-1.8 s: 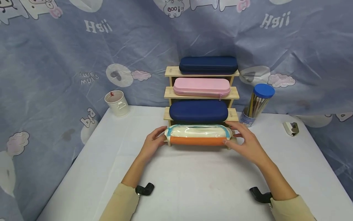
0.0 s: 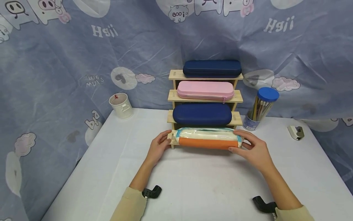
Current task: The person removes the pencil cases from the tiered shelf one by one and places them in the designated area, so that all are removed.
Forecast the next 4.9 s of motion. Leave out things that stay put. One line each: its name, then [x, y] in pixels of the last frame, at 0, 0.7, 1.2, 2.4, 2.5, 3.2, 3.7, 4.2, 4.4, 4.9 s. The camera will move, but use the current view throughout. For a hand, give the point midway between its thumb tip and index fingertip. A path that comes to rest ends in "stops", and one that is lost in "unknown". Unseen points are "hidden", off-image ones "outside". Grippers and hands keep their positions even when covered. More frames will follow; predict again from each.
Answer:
orange and cream pencil pouch: [208, 138] [221, 140] [232, 139] [261, 145] [263, 146] [282, 145] [284, 145] [282, 147] stops
right hand: [236, 140] [250, 142] [263, 142] [295, 148] [299, 149] [319, 153] [319, 154] [314, 155] [312, 156] [309, 158]

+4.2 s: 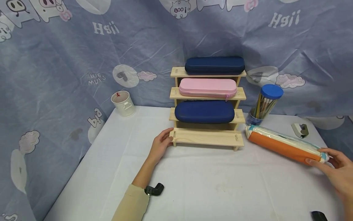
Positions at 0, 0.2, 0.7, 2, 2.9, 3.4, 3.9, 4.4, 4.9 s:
right hand: [319, 154] [316, 155] [313, 157] [288, 132] [256, 120] [246, 115] [236, 111] [230, 114] [229, 115]

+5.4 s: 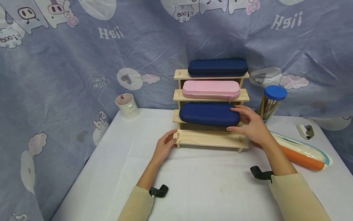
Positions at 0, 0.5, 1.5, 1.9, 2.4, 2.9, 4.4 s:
navy oval pencil case: [210, 115] [214, 119] [228, 128] [233, 131] [240, 136] [250, 141] [278, 157]
right hand: [234, 119] [240, 123] [255, 136] [261, 141] [270, 147] [283, 153] [316, 170]

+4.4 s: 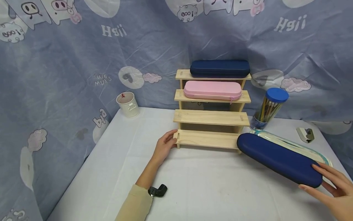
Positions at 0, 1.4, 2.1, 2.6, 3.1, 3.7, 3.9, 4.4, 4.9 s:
navy oval pencil case: [279, 160] [295, 174] [289, 179] stops
right hand: [316, 173] [331, 187] [324, 192] [319, 193] unknown

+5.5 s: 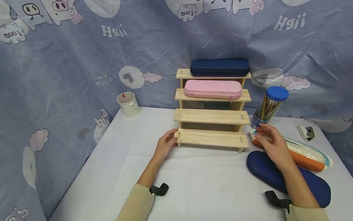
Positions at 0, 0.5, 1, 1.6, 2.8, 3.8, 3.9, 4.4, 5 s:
left hand: [181, 133] [182, 133] [181, 133] [181, 133] [181, 133] [177, 99] [180, 96] [192, 88] [196, 91]
right hand: [262, 129] [256, 122] [247, 117] stops

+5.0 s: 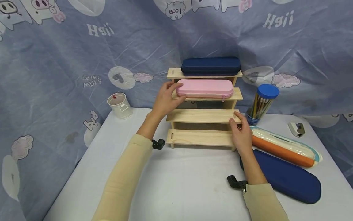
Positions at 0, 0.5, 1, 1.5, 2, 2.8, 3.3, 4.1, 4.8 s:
pink pencil case: [205, 88] [204, 90] [201, 93] [193, 95] [188, 101] [181, 112] [173, 117] [164, 123] [151, 124]
left hand: [187, 91] [187, 95] [183, 97] [174, 99] [169, 106] [160, 117] [153, 123] [144, 130] [131, 132]

